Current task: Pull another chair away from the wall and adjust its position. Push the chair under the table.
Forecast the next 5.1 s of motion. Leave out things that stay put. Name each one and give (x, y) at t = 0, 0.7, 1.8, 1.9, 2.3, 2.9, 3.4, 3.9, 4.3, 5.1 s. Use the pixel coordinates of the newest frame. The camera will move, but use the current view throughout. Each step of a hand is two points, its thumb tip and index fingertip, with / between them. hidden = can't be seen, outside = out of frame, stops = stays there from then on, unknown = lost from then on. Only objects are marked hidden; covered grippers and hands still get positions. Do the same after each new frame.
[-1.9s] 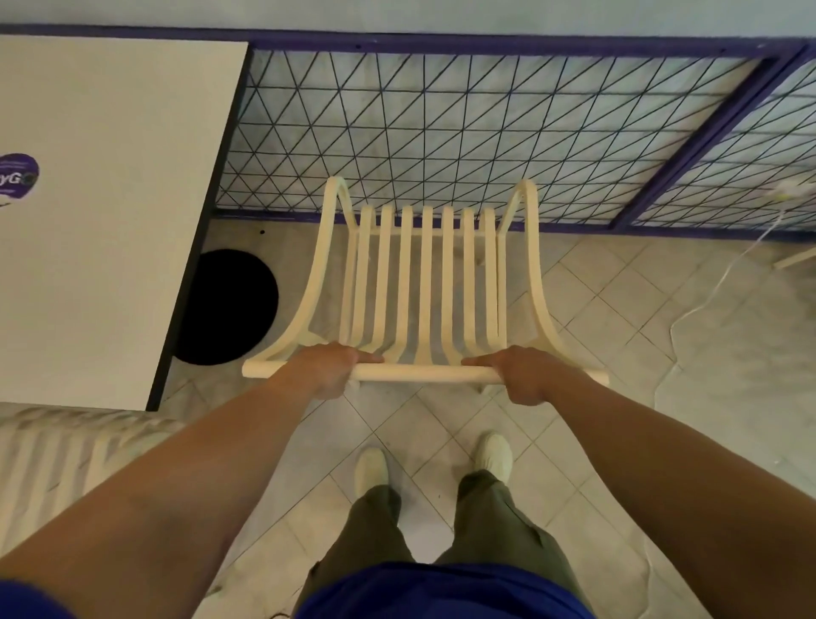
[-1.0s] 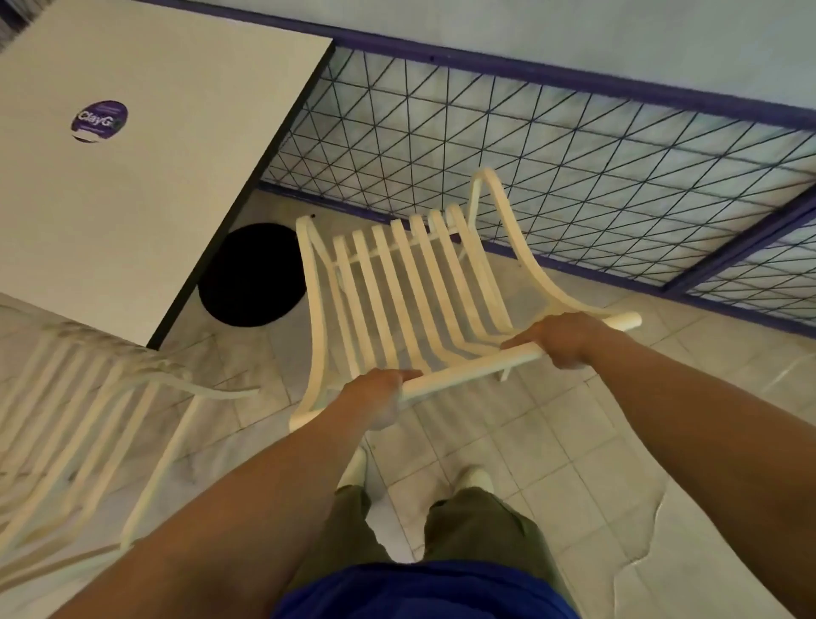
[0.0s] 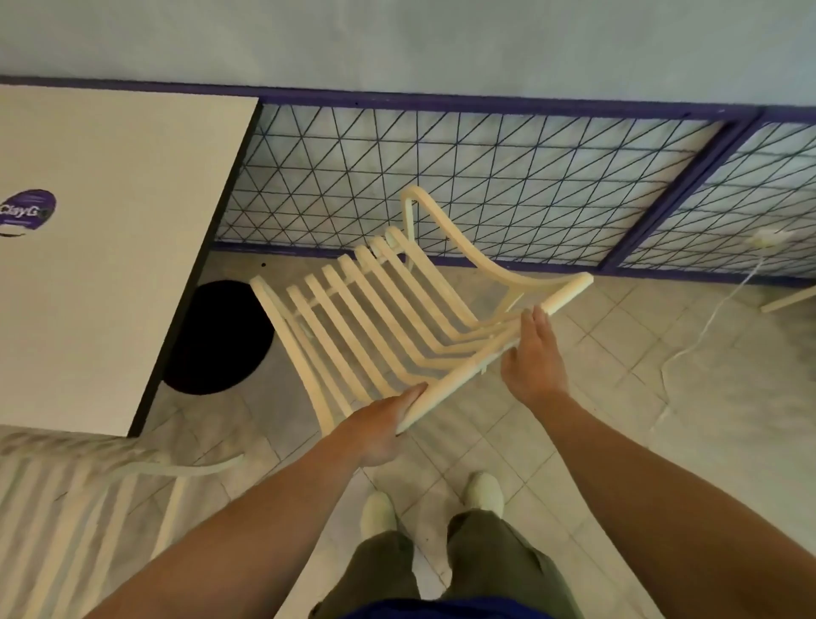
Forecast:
cream slatted armchair: (398, 324) (397, 323) (463, 319) (460, 321) (444, 329) (443, 329) (446, 335) (470, 313) (486, 297) (462, 284)
left hand: (408, 434)/(428, 379) (396, 438)/(433, 380) (529, 422)/(533, 352) (538, 416)/(536, 349) (540, 393)/(520, 331) (549, 385)/(519, 332) (537, 380)/(535, 365) (551, 347)/(520, 332) (551, 351)/(515, 337) (529, 373)/(507, 335)
right hand: (509, 348)/(528, 306) (471, 346)/(512, 335) (551, 311)/(570, 288) (550, 309)/(568, 282) (519, 285)/(534, 256) (520, 282)/(532, 266) (557, 322)/(546, 293) (566, 286)/(527, 273) (569, 257)/(531, 263) (539, 238)/(515, 268)

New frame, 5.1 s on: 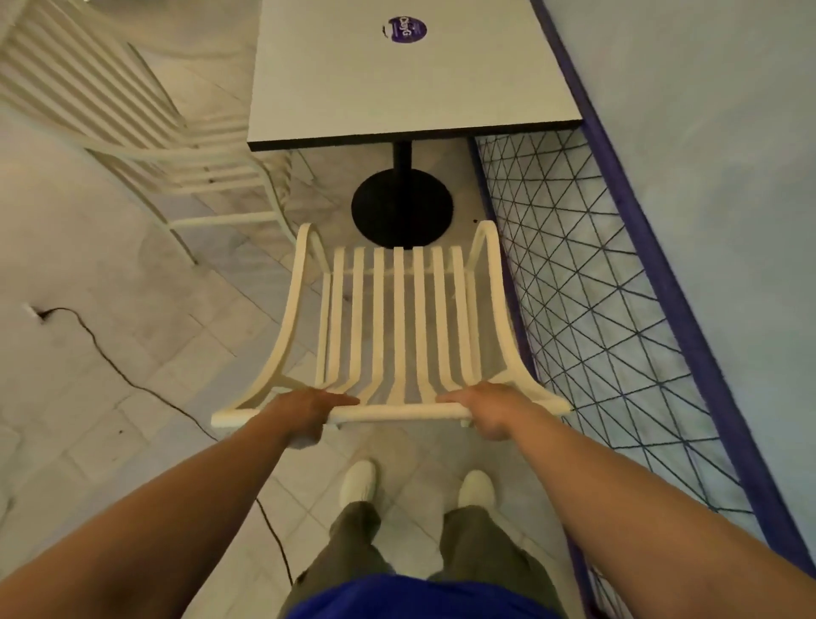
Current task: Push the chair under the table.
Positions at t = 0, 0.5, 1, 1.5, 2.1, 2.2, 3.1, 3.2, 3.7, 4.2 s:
cream slatted armchair: (398, 338) (401, 336) (442, 333) (464, 331) (458, 331) (462, 329) (501, 315) (499, 315) (491, 291) (489, 258)
left hand: (321, 426)/(360, 401) (322, 424)/(366, 389) (381, 425)/(420, 390) (399, 424)/(426, 387) (393, 423)/(426, 386) (397, 422)/(429, 385) (454, 411)/(468, 371) (445, 408)/(467, 369) (433, 377)/(461, 343) (445, 323)/(452, 295)
right hand: (478, 419)/(433, 395) (491, 414)/(439, 388) (551, 407)/(495, 383) (552, 407)/(511, 379) (559, 404)/(511, 379) (564, 403)/(513, 378) (603, 390)/(552, 364) (603, 389)/(552, 364) (592, 353)/(543, 334) (580, 316)/(551, 306)

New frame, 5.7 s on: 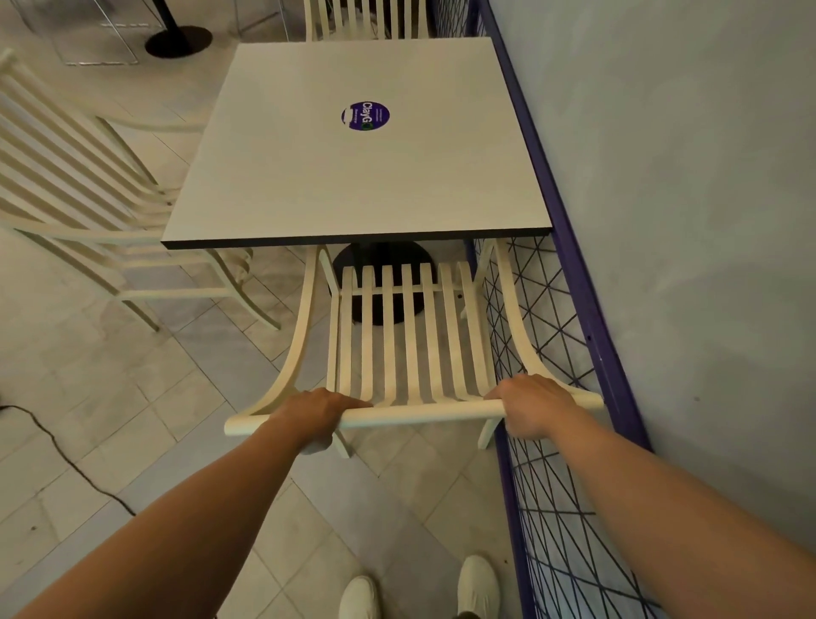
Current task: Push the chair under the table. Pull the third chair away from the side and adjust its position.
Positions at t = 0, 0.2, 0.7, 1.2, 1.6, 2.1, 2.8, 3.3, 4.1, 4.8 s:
cream slatted armchair: (412, 347) (410, 348) (408, 349) (406, 366) (405, 390) (405, 396) (406, 372) stops
left hand: (330, 430)/(370, 398) (330, 432)/(369, 398) (325, 437)/(366, 400) (321, 459)/(362, 421) (318, 492)/(358, 450) (321, 498)/(358, 458) (355, 510)/(354, 450) (278, 496)/(264, 451) outside/(2, 390) outside
right hand: (513, 421)/(484, 404) (511, 420)/(484, 400) (510, 427)/(476, 406) (515, 451)/(479, 426) (516, 485)/(482, 459) (520, 493)/(484, 468) (477, 503)/(473, 456) (353, 459)/(366, 425) (54, 378)/(95, 351) outside/(34, 218)

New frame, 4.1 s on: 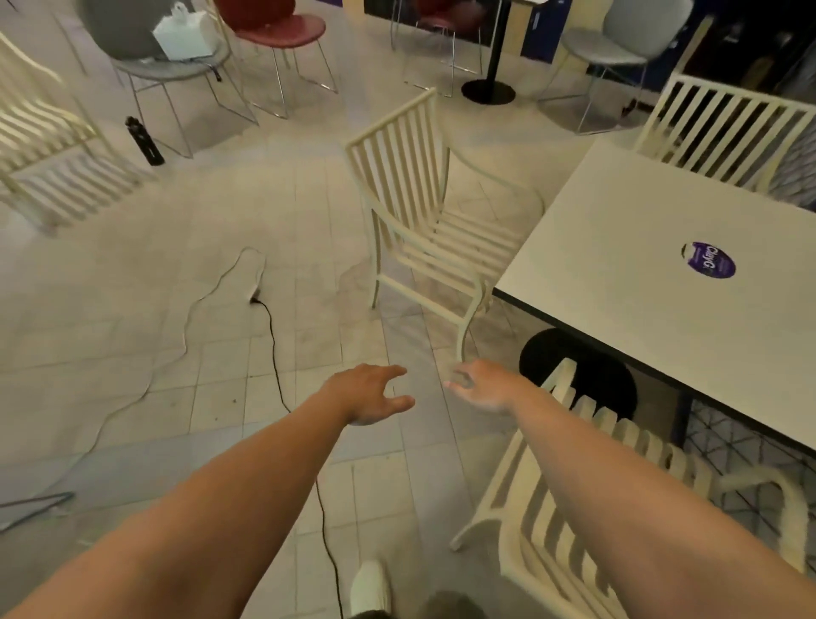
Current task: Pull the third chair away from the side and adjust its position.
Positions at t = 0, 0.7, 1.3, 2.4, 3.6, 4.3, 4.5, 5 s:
left hand: (414, 397)/(403, 366) (401, 225)/(398, 216) (365, 128)/(373, 125) (411, 113)/(430, 126) (401, 119)/(410, 134) (421, 113)/(416, 127) stops
right hand: (443, 382)/(453, 366) (423, 228)/(434, 231) (377, 150)/(393, 160) (410, 124)/(421, 150) (371, 142)/(392, 146) stops

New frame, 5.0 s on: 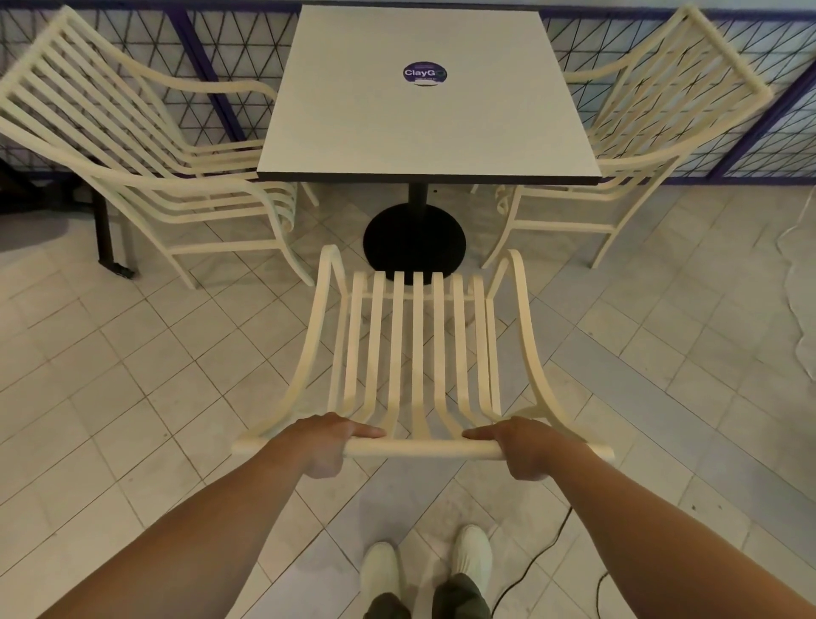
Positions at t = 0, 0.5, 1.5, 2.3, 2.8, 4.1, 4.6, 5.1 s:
cream slatted armchair: (418, 368) (417, 371) (420, 329) (419, 302) (420, 303) (420, 303) (418, 300) (396, 277)
left hand: (334, 448)/(386, 428) (339, 454)/(383, 430) (348, 378)/(390, 362) (359, 343)/(395, 323) (346, 339)/(394, 324) (350, 328)/(395, 317) (389, 339)/(396, 313) (409, 346)/(405, 308)
right hand: (510, 462)/(461, 428) (511, 462)/(464, 428) (508, 388)/(468, 361) (504, 346)/(467, 321) (515, 344)/(476, 326) (505, 338)/(475, 323) (484, 338)/(476, 312) (463, 337)/(461, 314)

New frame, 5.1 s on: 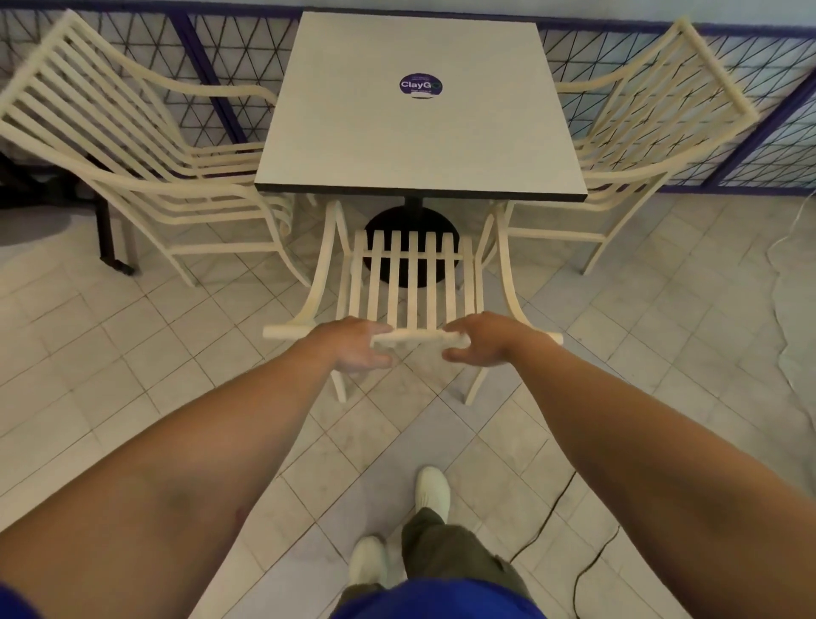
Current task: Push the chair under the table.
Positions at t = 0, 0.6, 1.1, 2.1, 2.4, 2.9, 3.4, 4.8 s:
cream slatted armchair: (168, 174) (168, 174) (168, 174) (168, 174) (168, 174) (168, 174) (168, 174) (183, 149)
left hand: (393, 360)/(391, 323) (207, 432)/(183, 403) outside outside outside outside outside (57, 56)/(77, 82)
right hand: (442, 353)/(443, 330) (248, 404)/(252, 368) outside outside outside outside outside/(14, 84) (37, 89)/(73, 78)

